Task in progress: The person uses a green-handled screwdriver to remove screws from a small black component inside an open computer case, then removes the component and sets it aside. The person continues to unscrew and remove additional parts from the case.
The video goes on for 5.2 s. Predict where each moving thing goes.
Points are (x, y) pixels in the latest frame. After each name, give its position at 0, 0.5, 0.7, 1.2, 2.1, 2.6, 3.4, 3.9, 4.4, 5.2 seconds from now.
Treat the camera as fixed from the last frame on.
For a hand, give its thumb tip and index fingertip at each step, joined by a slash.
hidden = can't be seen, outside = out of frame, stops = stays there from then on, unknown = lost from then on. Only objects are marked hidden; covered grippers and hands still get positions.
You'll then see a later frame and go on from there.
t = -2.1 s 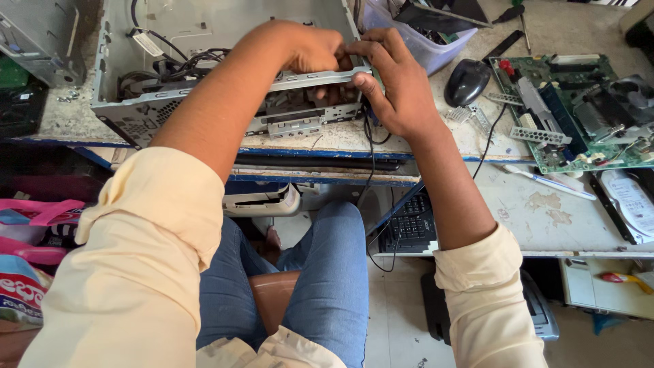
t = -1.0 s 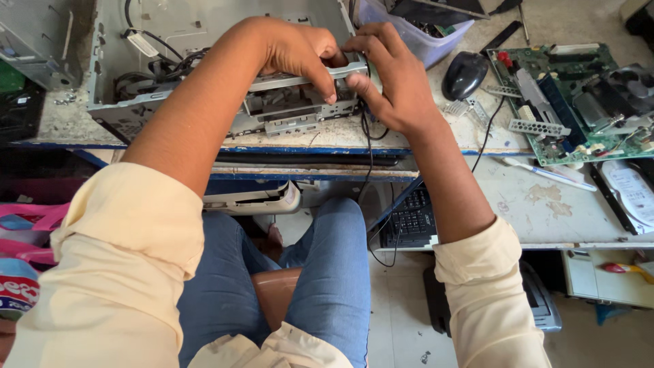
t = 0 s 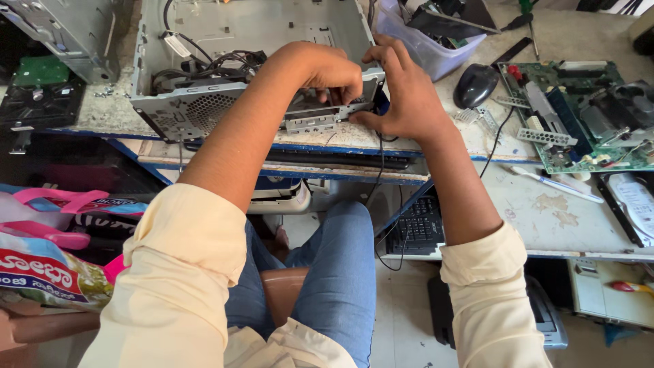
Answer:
left hand: (346, 101)/(342, 104) (343, 99)/(340, 98) (341, 95)/(339, 93) (342, 101)/(335, 102) (383, 75)/(353, 97) (349, 74)/(342, 99) (364, 68)/(349, 94) (344, 100)/(337, 98) (350, 101)/(342, 99) (252, 69)/(230, 64)
right hand: (356, 119)/(369, 54) (355, 119)/(369, 55) (355, 120)/(368, 56) (354, 117)/(369, 54) (359, 111)/(367, 52) (403, 74)/(406, 35) (399, 74)/(398, 42) (401, 73)/(398, 32) (397, 76)/(392, 44) (396, 65)/(394, 66)

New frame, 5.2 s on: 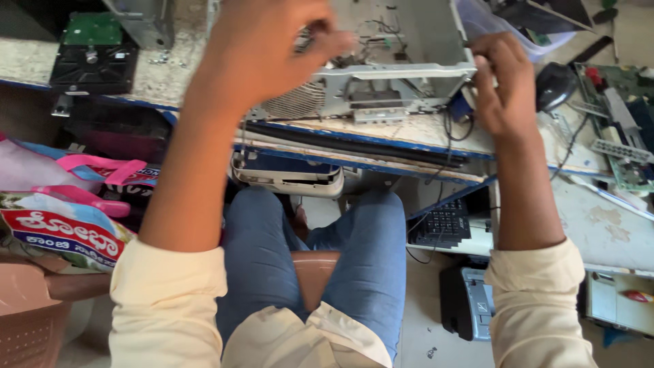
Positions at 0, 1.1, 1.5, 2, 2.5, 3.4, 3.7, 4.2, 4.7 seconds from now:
green-handled screwdriver: (491, 69) (491, 69) (491, 69) (491, 69) (491, 69) (491, 69) (491, 71) (578, 37) (525, 153)
left hand: (340, 52)/(314, 44) (130, 76)/(232, 60) (137, 73)/(228, 65) (140, 71)/(225, 67) (168, 56)/(229, 64) (219, 40)/(254, 55) (221, 43)/(256, 57) (217, 48)/(252, 62) (222, 47)/(252, 62)
right hand: (480, 60)/(476, 61) (447, 92)/(447, 81) (449, 94)/(450, 86) (468, 85)/(465, 88) (453, 101)/(456, 100) (509, 81)/(506, 79) (477, 92)/(492, 82) (547, 84)/(565, 70) (487, 153)/(502, 139)

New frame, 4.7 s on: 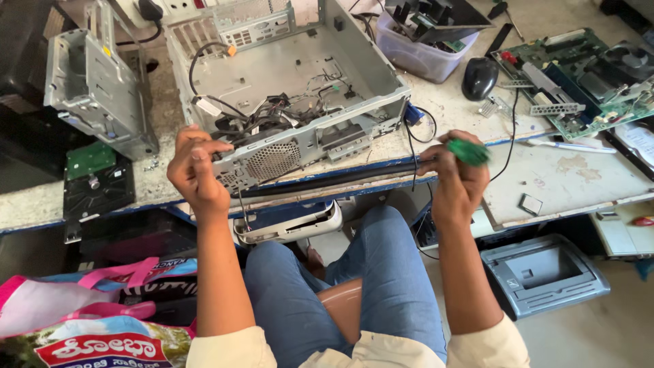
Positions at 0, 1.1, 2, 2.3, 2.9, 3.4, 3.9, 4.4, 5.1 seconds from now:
green-handled screwdriver: (465, 152) (421, 201) (408, 186) (408, 186) (408, 185) (410, 190) (415, 186) (412, 187) (407, 189)
left hand: (201, 149)/(227, 149) (393, 163)/(405, 171) (396, 159)/(405, 168) (395, 159)/(404, 168) (341, 122)/(335, 99) (334, 126)/(333, 106) stops
right hand: (444, 152)/(451, 137) (409, 224)/(418, 190) (421, 201)/(413, 185) (425, 199)/(409, 185) (417, 198)/(407, 186) (409, 192)/(414, 188) (412, 189)/(434, 173) (405, 189)/(419, 178) (399, 193)/(424, 176)

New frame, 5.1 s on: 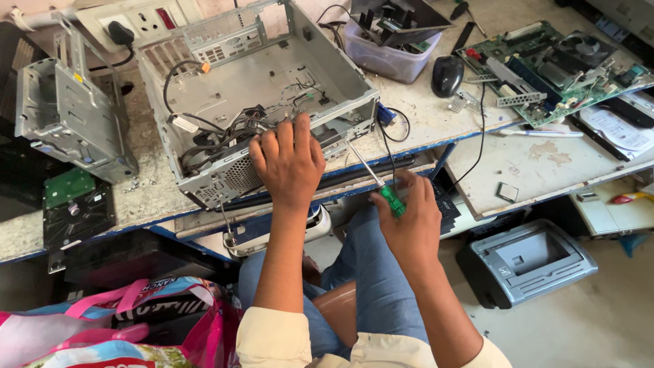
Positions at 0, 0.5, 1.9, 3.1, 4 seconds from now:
green-handled screwdriver: (383, 188) (383, 187) (400, 183) (360, 173) (361, 176)
right hand: (377, 193)/(399, 174) (383, 190)/(393, 176) (392, 190)/(407, 180) (357, 151)/(364, 153) (350, 147)/(364, 155)

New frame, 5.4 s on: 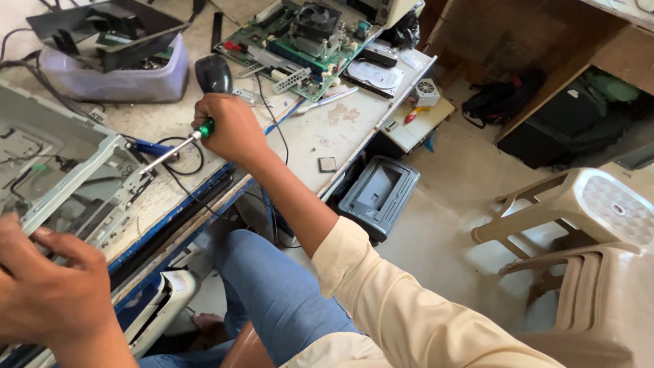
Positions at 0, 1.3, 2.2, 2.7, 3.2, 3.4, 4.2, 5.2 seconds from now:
green-handled screwdriver: (194, 136) (138, 99) (147, 139) (153, 147) (152, 148) (152, 149) (148, 160) (148, 160)
left hand: (37, 260)/(25, 239) (34, 247)/outside (45, 245)/(5, 232) (44, 246)/(5, 231) (43, 245)/(4, 230) (41, 244)/(1, 231) (40, 246)/outside (36, 248)/(0, 233)
right hand: (202, 128)/(200, 120) (172, 102)/(185, 106) (182, 136)/(185, 117) (183, 139)/(185, 126) (182, 134)/(186, 125) (187, 120)/(187, 115) (196, 112)/(197, 106) (192, 138)/(181, 112)

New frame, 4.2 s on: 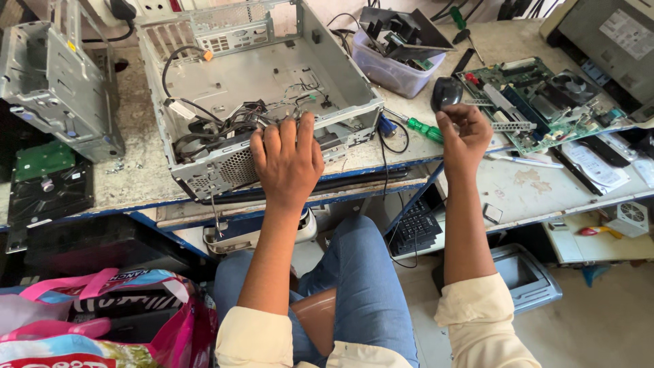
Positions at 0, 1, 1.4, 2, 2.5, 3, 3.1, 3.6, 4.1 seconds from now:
right hand: (440, 115)/(446, 111) (417, 130)/(426, 109) (415, 124)/(419, 117) (427, 120)/(430, 115) (424, 126)/(428, 116) (422, 124)/(427, 116) stops

